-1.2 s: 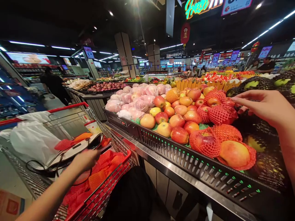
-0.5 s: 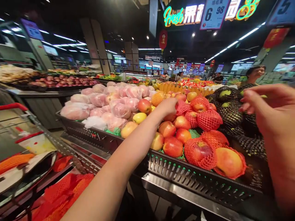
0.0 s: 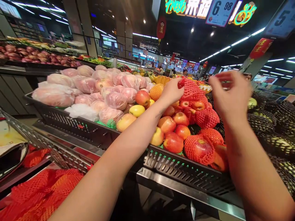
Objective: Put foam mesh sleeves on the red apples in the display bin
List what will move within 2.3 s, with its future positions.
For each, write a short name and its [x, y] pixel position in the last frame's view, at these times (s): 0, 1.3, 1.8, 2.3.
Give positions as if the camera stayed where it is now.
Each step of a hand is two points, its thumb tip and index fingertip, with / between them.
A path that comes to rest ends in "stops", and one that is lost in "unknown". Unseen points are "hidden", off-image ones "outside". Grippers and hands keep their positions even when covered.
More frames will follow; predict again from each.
red foam mesh sleeve: [190, 90] [200, 101] [198, 108] [203, 101]
red apple: [181, 118] [181, 118] [184, 114] [187, 109]
left hand: [183, 88]/[187, 86] [175, 124]/[185, 115] unknown
right hand: [203, 82]/[209, 81] [201, 92]/[208, 94] [200, 92]/[204, 91] [210, 92]/[215, 93]

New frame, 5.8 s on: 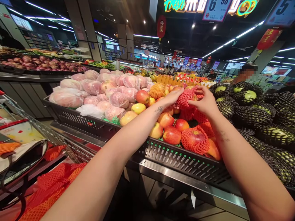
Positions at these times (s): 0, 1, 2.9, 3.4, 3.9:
red foam mesh sleeve: [186, 99] [189, 92] [192, 91] [189, 91] [178, 104]
red apple: [189, 99] [190, 93] [193, 92] [192, 92] [182, 102]
red-yellow apple: hidden hidden hidden [166, 108] [166, 79]
left hand: [188, 86]/[187, 94] [186, 81]/[180, 86] [186, 100]/[194, 72] [172, 118]/[168, 111] [173, 82]/[160, 75]

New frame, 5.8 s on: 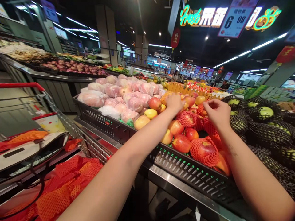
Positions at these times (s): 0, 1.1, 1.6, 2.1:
orange foam mesh sleeve: hidden [89, 178] [69, 187] [202, 113]
right hand: [204, 103]/[204, 107] [190, 116]/[190, 118] [189, 115]/[189, 117] [207, 97]/[201, 102]

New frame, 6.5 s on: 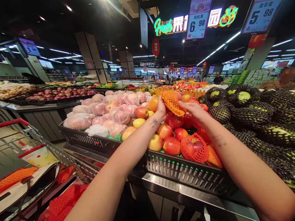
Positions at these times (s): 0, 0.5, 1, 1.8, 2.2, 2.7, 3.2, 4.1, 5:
red apple: [175, 121] [175, 121] [175, 121] [175, 121] [175, 121] [175, 121] [175, 121] [175, 121] [171, 115]
orange foam mesh sleeve: [172, 103] [177, 105] [181, 106] [181, 105] [183, 107] [181, 106] [158, 93] [167, 107] hidden
red-yellow apple: hidden [178, 101] [182, 103] [183, 99] [181, 102] [179, 102] [157, 94] [168, 106] hidden
red apple: [181, 134] [181, 134] [181, 134] [181, 134] [181, 134] [181, 134] [181, 134] hidden [178, 128]
left hand: [161, 93]/[173, 93] [168, 89]/[178, 98] [178, 95]/[176, 101] [175, 100]/[174, 101] [185, 113]/[185, 92] [182, 113]/[184, 89] [162, 100]/[153, 80] [171, 109]/[159, 100] [174, 121]/[172, 111]
right hand: [177, 105]/[180, 109] [185, 94]/[189, 103] [174, 109]/[179, 100] [184, 96]/[182, 100] [186, 96]/[179, 101] [183, 97]/[175, 102] [173, 108]/[177, 109] unknown

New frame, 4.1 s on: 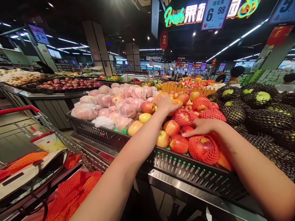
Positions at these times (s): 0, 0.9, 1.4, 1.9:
red foam mesh sleeve: [183, 117] [181, 113] [183, 116] [192, 129]
red apple: [183, 116] [182, 112] [184, 115] [190, 130]
red apple: hidden [186, 126] [193, 102] [207, 94]
left hand: [180, 105]/[167, 95] [182, 118]/[181, 108] [181, 120]/[186, 109] [190, 127]/[201, 124]

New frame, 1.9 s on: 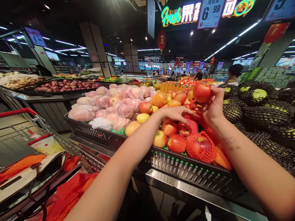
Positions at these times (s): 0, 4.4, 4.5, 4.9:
red apple: [202, 93] [179, 116] [178, 116] [185, 111]
red foam mesh sleeve: hidden hidden [147, 181] [186, 81]
right hand: [211, 85]/[202, 89] [175, 121]/[178, 112] [175, 122]/[177, 116] [181, 118]/[181, 106]

